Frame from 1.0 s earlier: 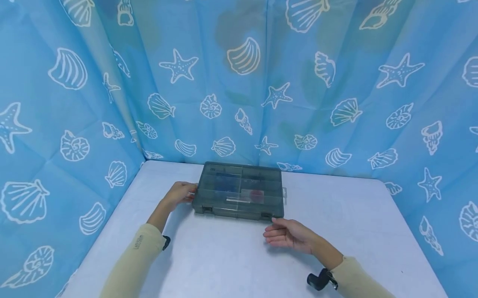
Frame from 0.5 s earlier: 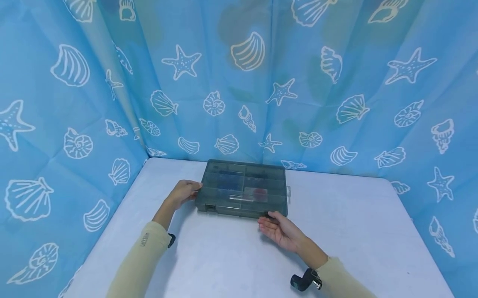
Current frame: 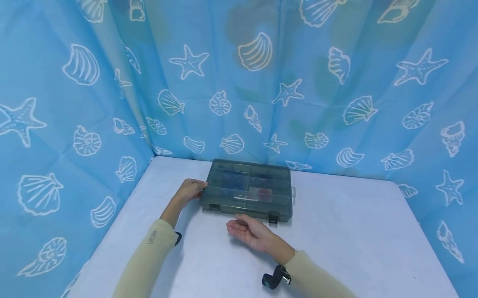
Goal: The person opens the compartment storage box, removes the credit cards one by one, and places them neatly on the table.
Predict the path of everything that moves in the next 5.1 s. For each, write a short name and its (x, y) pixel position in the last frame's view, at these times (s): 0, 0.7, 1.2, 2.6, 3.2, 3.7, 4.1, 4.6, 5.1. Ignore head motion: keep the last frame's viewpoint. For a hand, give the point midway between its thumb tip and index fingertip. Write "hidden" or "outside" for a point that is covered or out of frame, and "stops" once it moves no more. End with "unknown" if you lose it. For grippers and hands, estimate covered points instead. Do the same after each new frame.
translucent gray compartment storage box with hinged lid: (248, 190) (247, 189) (248, 190) (249, 188) (251, 173) stops
left hand: (211, 182) (211, 182) (211, 182) (205, 161) (214, 148) (210, 181) stops
right hand: (238, 214) (213, 206) (228, 214) (297, 178) (302, 148) (275, 181) (275, 181) (276, 184) (274, 185)

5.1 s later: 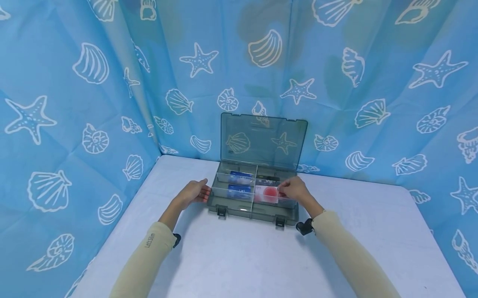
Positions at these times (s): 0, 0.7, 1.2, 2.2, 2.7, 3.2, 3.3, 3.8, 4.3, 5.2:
white card with red circle: (267, 194) (268, 188) (295, 179) (311, 186) stops
black VIP card: (268, 180) (268, 180) (268, 180) (268, 180) (268, 180) (268, 180) (268, 180) (268, 180) (268, 180) (305, 176)
right hand: (281, 187) (282, 182) (309, 174) (325, 181) (326, 182) unknown

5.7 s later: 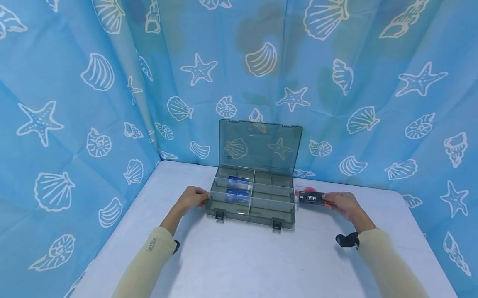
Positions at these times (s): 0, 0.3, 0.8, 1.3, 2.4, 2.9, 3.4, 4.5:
right hand: (323, 193) (319, 198) (321, 200) (323, 199) (325, 192) (323, 196) (317, 200) (316, 200)

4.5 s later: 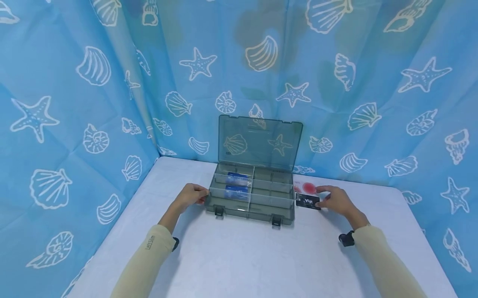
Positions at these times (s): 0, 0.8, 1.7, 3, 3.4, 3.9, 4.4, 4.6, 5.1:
blue VIP card: (237, 191) (237, 191) (237, 191) (226, 191) (227, 190) (225, 190) (225, 188) (226, 187) (222, 185)
right hand: (315, 197) (310, 198) (288, 174) (236, 178) stops

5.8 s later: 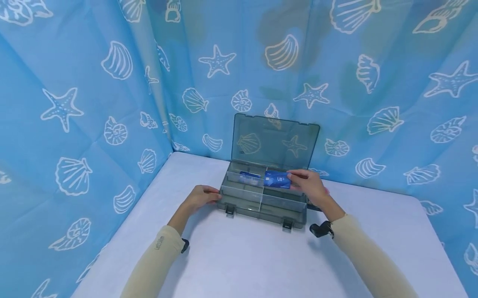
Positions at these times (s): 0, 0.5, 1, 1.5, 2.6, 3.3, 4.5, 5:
blue VIP card: (278, 180) (324, 198) (331, 218) (321, 220) stops
right hand: (290, 173) (336, 190) (342, 208) (332, 210) (333, 214) (334, 214) (328, 215) (283, 170)

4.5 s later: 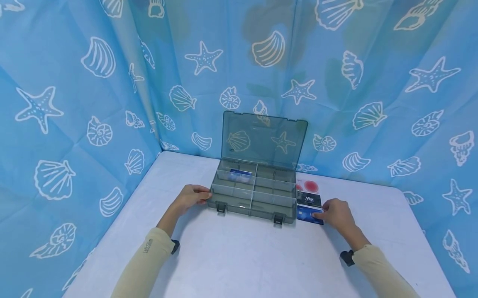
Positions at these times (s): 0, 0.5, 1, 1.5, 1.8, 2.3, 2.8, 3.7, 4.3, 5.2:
blue VIP card: (240, 175) (240, 175) (240, 175) (235, 174) (232, 174) (232, 169) (238, 164) (316, 183) (319, 228) (311, 233)
right hand: (317, 209) (273, 167) (245, 160) (241, 160) (245, 160) (241, 164) (251, 162) (328, 179) (332, 221) (325, 228)

